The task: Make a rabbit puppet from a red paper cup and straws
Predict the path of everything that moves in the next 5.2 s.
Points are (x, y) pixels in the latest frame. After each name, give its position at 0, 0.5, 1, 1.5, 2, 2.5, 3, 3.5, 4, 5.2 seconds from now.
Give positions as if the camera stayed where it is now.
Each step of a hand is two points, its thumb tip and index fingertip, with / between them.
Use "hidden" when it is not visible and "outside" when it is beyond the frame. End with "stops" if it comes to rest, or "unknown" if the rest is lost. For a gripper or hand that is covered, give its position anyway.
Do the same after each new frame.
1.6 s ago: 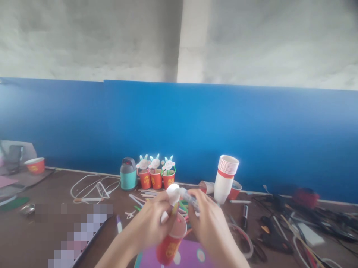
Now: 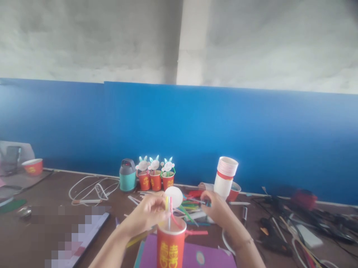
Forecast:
red paper cup with straws: (171, 244) (169, 244) (170, 240) (175, 242) (176, 242) (177, 242) (177, 243) (178, 245) (179, 248) (180, 245)
round white paper rabbit face: (174, 197) (183, 196) (184, 192) (178, 201) (178, 201) (177, 201) (177, 200) stops
blue and white glue tube: (204, 203) (209, 207) (216, 213) (227, 222) stops
left hand: (175, 212)/(171, 220) (171, 211)/(169, 215) (174, 210)/(173, 214) (181, 216)/(186, 211) (182, 218)/(188, 212) (182, 215)/(186, 217) (182, 209)/(185, 211) (181, 210)/(183, 212) (181, 207)/(180, 214) (183, 212)/(184, 206)
right hand: (208, 208)/(203, 205) (189, 198)/(190, 203) (189, 196)/(190, 199) (185, 197)/(179, 193) (184, 198)/(178, 194) (185, 199)/(178, 195) (179, 206)/(176, 206) (179, 207)/(176, 210) (178, 210)/(177, 216) (181, 209)/(178, 203)

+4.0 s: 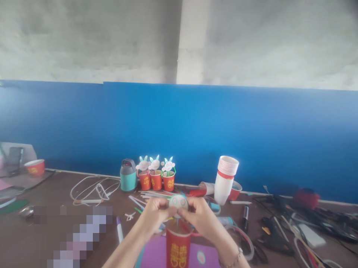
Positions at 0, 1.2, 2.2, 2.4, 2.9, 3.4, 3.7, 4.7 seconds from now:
red paper cup with straws: (178, 248) (180, 245) (190, 246) (193, 246) (187, 237) (182, 232) (178, 217) (175, 236)
round white paper rabbit face: (178, 202) (180, 200) (189, 196) (190, 197) (191, 197) (190, 195) (181, 185) (170, 193)
left hand: (181, 207)/(180, 213) (182, 212)/(184, 205) (176, 234)/(187, 200) (178, 233)/(186, 197) (179, 227)/(183, 218) (179, 215)/(183, 217) (173, 205)/(174, 198) (177, 202)/(179, 198)
right hand: (178, 209)/(177, 216) (181, 209)/(178, 203) (187, 203)/(187, 203) (187, 205)/(184, 203) (185, 202)/(183, 198) (187, 201)/(186, 200) (190, 211)/(186, 200) (185, 216)/(174, 211)

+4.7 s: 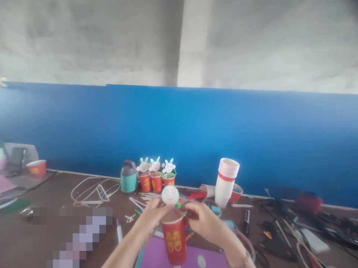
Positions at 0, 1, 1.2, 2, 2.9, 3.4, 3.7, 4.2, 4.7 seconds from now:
red paper cup with straws: (175, 238) (164, 251) outside (166, 259) (173, 223) (171, 248) (166, 253) (164, 257) (169, 260)
round white paper rabbit face: (170, 195) (167, 210) (169, 224) (161, 212) (170, 192) (168, 206) (170, 211) (166, 214) (164, 217)
left hand: (178, 204)/(179, 200) (164, 237)/(172, 214) (164, 257)/(172, 228) (142, 266)/(159, 218) (150, 208)/(158, 205) (156, 213)/(163, 213) (156, 213)/(160, 209) (159, 217)/(157, 203) (164, 219)/(162, 212)
right hand: (186, 218)/(175, 213) (194, 221)/(191, 224) (199, 262)/(192, 264) (189, 241)/(188, 249) (188, 208)/(190, 214) (186, 213)/(185, 224) (182, 216)/(181, 230) (174, 218)/(172, 227) (173, 217)/(172, 226)

